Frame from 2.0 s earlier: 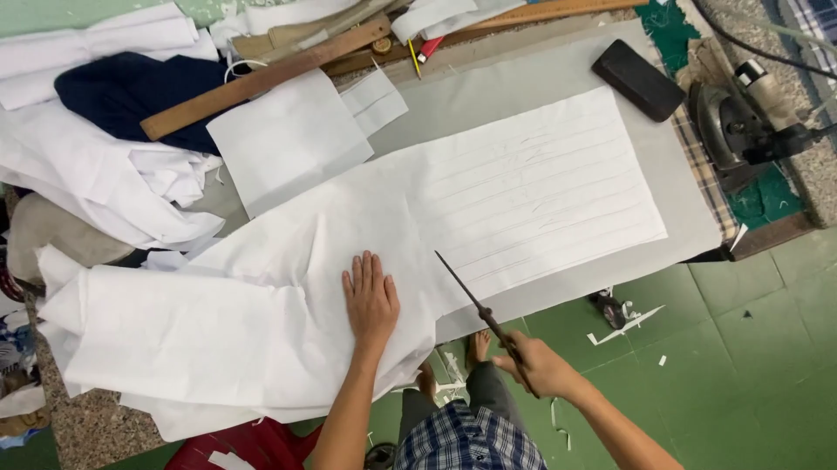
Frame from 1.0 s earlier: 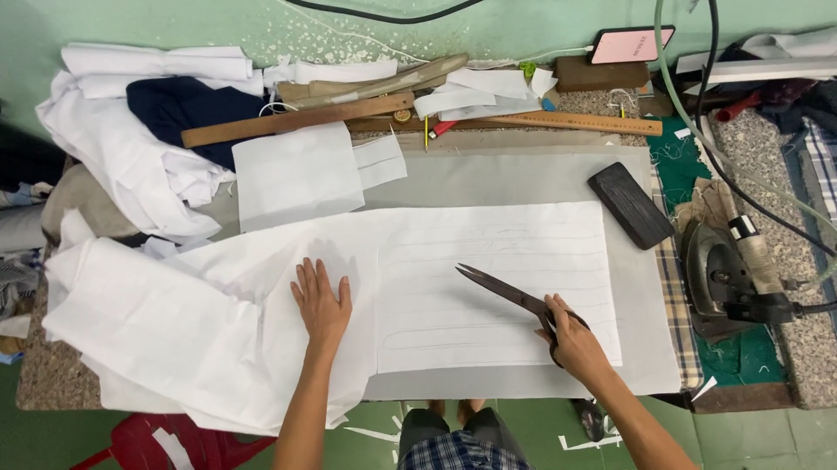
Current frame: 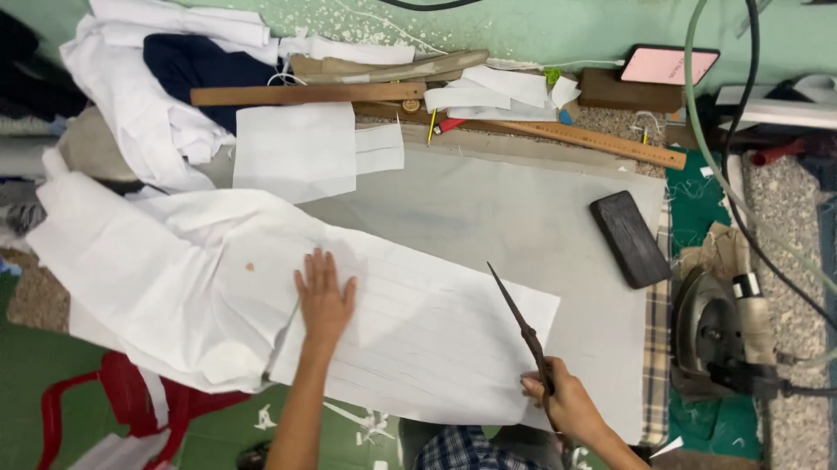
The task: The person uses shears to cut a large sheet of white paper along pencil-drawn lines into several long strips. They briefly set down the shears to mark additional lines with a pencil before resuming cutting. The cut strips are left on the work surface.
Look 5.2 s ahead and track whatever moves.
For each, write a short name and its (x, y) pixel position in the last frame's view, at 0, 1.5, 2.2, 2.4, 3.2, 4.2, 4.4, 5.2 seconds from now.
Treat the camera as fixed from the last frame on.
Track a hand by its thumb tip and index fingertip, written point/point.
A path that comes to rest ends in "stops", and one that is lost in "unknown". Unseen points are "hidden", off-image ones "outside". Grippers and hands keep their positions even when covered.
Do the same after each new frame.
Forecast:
large dark shears: (531, 339) (614, 364) (609, 360) (609, 358) (618, 364) (629, 367) (644, 392) (611, 427)
pencil-lined white sheet: (425, 333) (416, 338) (416, 338) (416, 338) (414, 338) (401, 337) (391, 347) (391, 347)
large rumpled white fabric: (177, 281) (289, 392) stops
left hand: (353, 279)/(327, 253) (516, 372)/(485, 352) (515, 372)/(485, 352) (530, 373)/(499, 351) (507, 364)/(483, 350) (485, 343)/(453, 324) (478, 371)/(449, 350) (503, 365)/(476, 345)
right hand: (527, 380)/(534, 369) (652, 403)/(640, 402) (643, 401)/(633, 397) (646, 401)/(635, 395) (658, 403)/(641, 391) (668, 405)/(659, 401) (688, 427)/(674, 418) (645, 468)/(638, 465)

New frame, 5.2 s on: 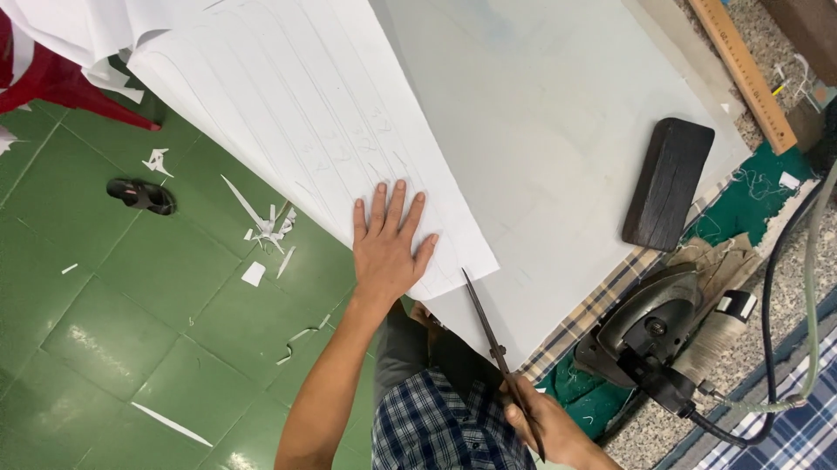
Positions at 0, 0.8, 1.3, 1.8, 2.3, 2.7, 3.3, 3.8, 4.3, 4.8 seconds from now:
large dark shears: (498, 352) (479, 329) (483, 329) (490, 328) (481, 304) (475, 292) (477, 293) (497, 299) (464, 263) (462, 261)
left hand: (437, 232)/(422, 193) (431, 219)/(416, 177) (437, 221)/(416, 177) (438, 222)/(415, 177) (419, 217)/(408, 178) (419, 218)/(407, 178) (425, 221)/(407, 180) (444, 251)/(411, 204) (434, 246)/(424, 208) (432, 245)/(424, 208)
right hand: (507, 402)/(496, 395) (482, 377)/(472, 367) (487, 379)/(479, 372) (496, 379)/(490, 373) (491, 351)/(482, 346) (481, 338)/(478, 338) (485, 342)/(483, 346) (520, 341)/(504, 344) (470, 307)/(467, 305) (466, 304)/(466, 308)

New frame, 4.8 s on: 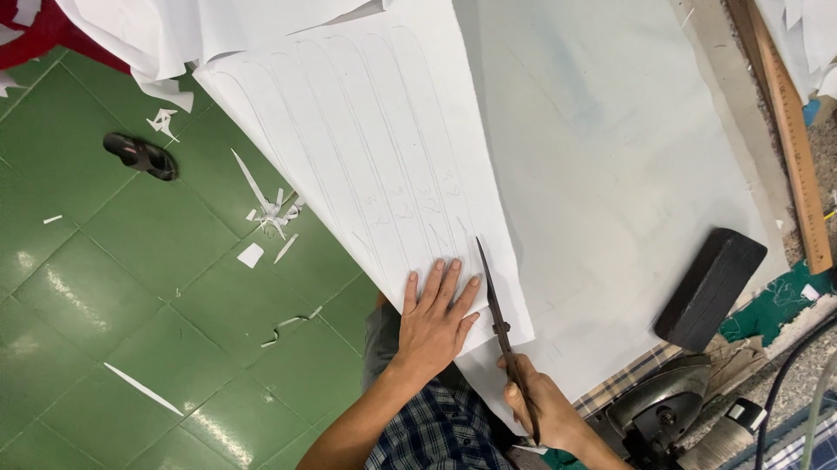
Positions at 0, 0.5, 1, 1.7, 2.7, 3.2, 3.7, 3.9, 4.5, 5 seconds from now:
large dark shears: (501, 328) (501, 328) (494, 296) (494, 296) (482, 252) (479, 235) (474, 218) (477, 221) (459, 175) (459, 174)
left hand: (478, 311)/(478, 277) (479, 312)/(480, 277) (474, 315)/(479, 280) (474, 317)/(479, 281) (438, 130)/(445, 87) (423, 121)/(426, 71) (422, 123)/(426, 74) (416, 107)/(421, 60) (405, 73)/(418, 30) (405, 70)/(417, 27)
right hand: (507, 382)/(495, 371) (501, 382)/(497, 377) (499, 350)/(488, 340) (500, 350)/(488, 342) (487, 305)/(478, 298) (485, 289)/(485, 298) (472, 269)/(473, 275) (482, 275)/(489, 290) (460, 226)/(463, 242) (457, 224)/(464, 246)

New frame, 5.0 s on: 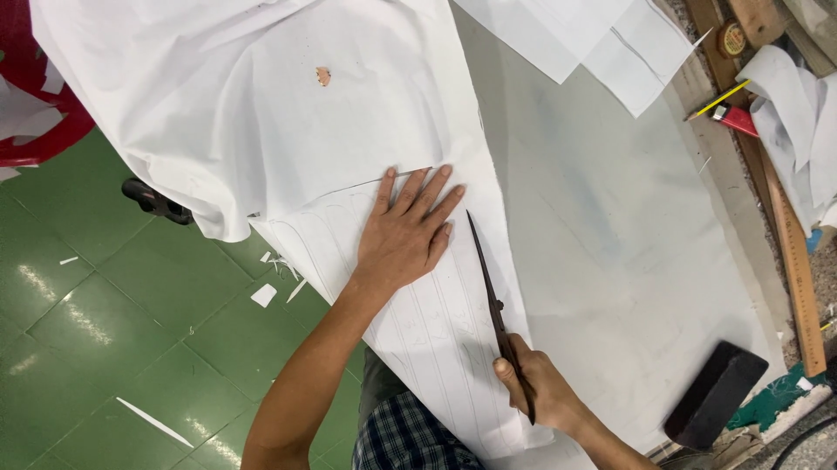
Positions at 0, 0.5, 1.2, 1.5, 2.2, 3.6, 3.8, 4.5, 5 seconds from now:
large dark shears: (496, 307) (491, 281) (533, 237) (546, 200) (644, 230) (632, 219) stops
pencil-lined white sheet: (415, 308) (415, 308) (415, 308) (415, 308) (449, 316) (432, 292) stops
large rumpled white fabric: (262, 102) (262, 102) (262, 102) (262, 102) (262, 102) (426, 170) (273, 256) outside hidden
left hand: (451, 224)/(463, 186) (436, 215)/(437, 171) (447, 221)/(438, 211) (447, 221)/(438, 210) (442, 226)/(439, 222) (355, 278)/(368, 261) (304, 263)/(307, 244) outside (230, 110)/(212, 95)
right hand: (496, 362)/(496, 365) (496, 337)/(489, 333) (564, 283)/(553, 269) (570, 253)/(598, 228) (604, 272)/(641, 253) (390, 304)/(386, 276) (82, 275)/(103, 295) (71, 192)/(98, 126) (237, 266)/(256, 234)

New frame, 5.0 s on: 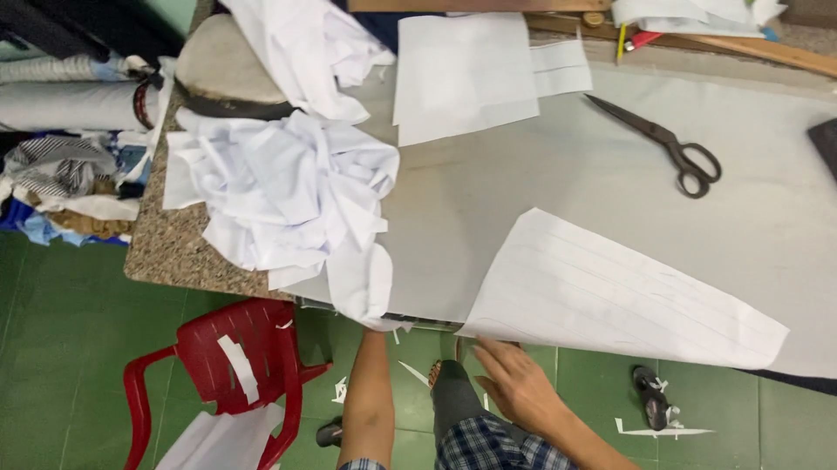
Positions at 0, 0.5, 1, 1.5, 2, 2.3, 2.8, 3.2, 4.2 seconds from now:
pencil-lined white sheet: (615, 294) (645, 297) (670, 233) stops
yellow pencil: (621, 43) (621, 43) (621, 43) (632, 53) (742, 231) (729, 309) (633, 291) (616, 286) (617, 287)
folded white scrap strip: (667, 10) (667, 10) (667, 10) (682, 6) (715, 40) stops
left hand: (372, 318)/(357, 318) (598, 314)/(584, 278) (604, 228)/(596, 198) (602, 227)/(591, 200) (597, 233)/(586, 206) (583, 242)/(572, 211) (556, 247)/(551, 218) stops
right hand: (484, 380)/(479, 347) (623, 298)/(643, 263) (595, 72)/(604, 75) (624, 72)/(631, 82) (725, 237)/(721, 246) (698, 297)/(699, 300) (608, 285)/(613, 280) (592, 285)/(596, 282) (592, 286)/(595, 282)

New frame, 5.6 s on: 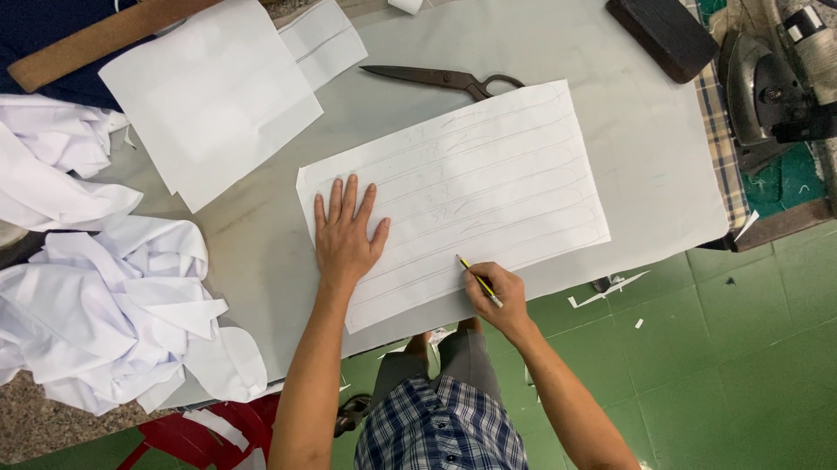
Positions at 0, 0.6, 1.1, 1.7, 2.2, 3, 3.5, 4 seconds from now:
yellow pencil: (480, 281) (474, 281) (480, 283) (543, 304) (453, 179) (397, 181) (358, 183) (504, 175)
long white template strip: outside outside outside outside outside outside (317, 181) (425, 218)
left hand: (389, 219)/(374, 186) (387, 218)/(374, 186) (388, 218)/(374, 187) (389, 220)/(375, 187) (368, 210)/(352, 182) (284, 154)/(240, 133) (295, 201)/(342, 159) (341, 231)/(351, 223)
right hand: (468, 276)/(469, 272) (461, 276)/(463, 271) (472, 272)/(474, 272) (531, 292)/(525, 286) (433, 155)/(421, 140) outside (349, 194)/(333, 188) (512, 180)/(509, 161)

